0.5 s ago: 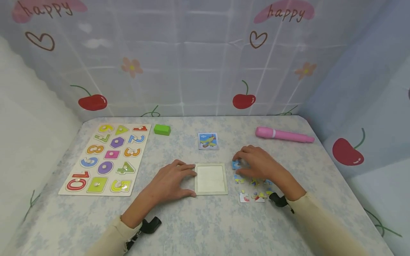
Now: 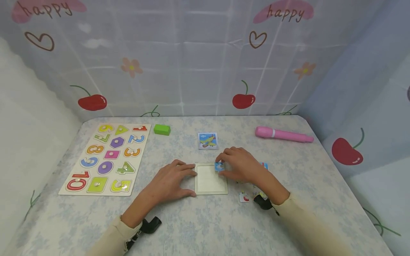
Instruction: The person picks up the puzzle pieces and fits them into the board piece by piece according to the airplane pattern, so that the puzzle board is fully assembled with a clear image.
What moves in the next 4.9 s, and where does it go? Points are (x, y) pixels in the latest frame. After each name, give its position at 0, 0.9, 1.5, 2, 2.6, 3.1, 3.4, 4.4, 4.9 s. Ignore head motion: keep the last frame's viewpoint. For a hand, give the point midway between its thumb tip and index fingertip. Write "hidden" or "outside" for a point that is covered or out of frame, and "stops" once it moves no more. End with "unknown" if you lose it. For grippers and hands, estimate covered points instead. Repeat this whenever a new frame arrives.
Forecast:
blue cloud corner puzzle piece: (220, 166) (203, 170) stops
right hand: (221, 169) (204, 172) (203, 173) (211, 170) (228, 167) (241, 165) (246, 165) (252, 166) (249, 165)

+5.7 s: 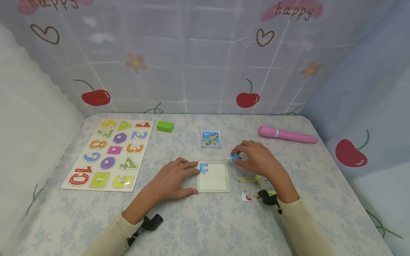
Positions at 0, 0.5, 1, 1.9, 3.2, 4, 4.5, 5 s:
blue sky edge puzzle piece: (235, 158) (225, 161) (217, 166) (212, 167) stops
right hand: (236, 160) (226, 164) (218, 168) (213, 168) (223, 165) (243, 164) (252, 165) (260, 165)

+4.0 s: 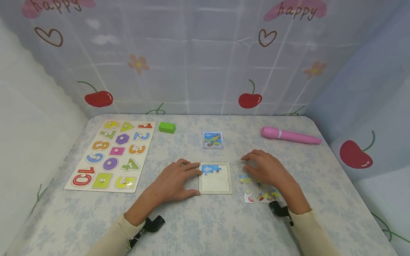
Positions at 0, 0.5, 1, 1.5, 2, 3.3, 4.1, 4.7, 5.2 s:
red airplane tail puzzle piece: (270, 167) (270, 167) (270, 167) (270, 166) (270, 168) (256, 162) (239, 163) (228, 168) (223, 169)
right hand: (246, 165) (254, 166) (263, 166) (269, 167) (270, 169) (257, 165) (240, 166) (229, 171) (225, 172)

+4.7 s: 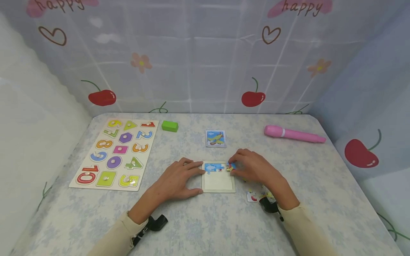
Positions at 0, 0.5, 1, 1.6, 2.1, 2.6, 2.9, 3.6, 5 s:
blue and yellow edge puzzle piece: (247, 178) (247, 178) (247, 178) (247, 178) (247, 178) (247, 178) (247, 176) (236, 169) (218, 173)
right hand: (232, 170) (228, 171) (227, 172) (237, 169) (247, 175) (248, 179) (248, 178) (237, 171) (218, 174)

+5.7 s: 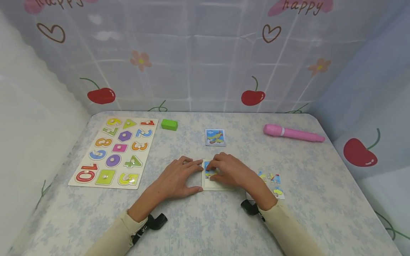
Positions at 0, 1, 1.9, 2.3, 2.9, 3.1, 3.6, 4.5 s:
right hand: (211, 175) (217, 170) (237, 167) (244, 167) (256, 168) (259, 170) (262, 178) (262, 181)

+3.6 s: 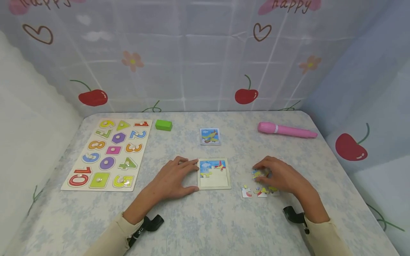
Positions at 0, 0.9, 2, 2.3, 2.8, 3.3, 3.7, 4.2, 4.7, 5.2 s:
yellow airplane body puzzle piece: (258, 175) (258, 175) (237, 171) (230, 172) (221, 173) (214, 173) stops
right hand: (257, 176) (257, 178) (237, 175) (230, 175) (221, 177) (214, 176) (213, 176) (214, 177) (221, 171) (241, 169)

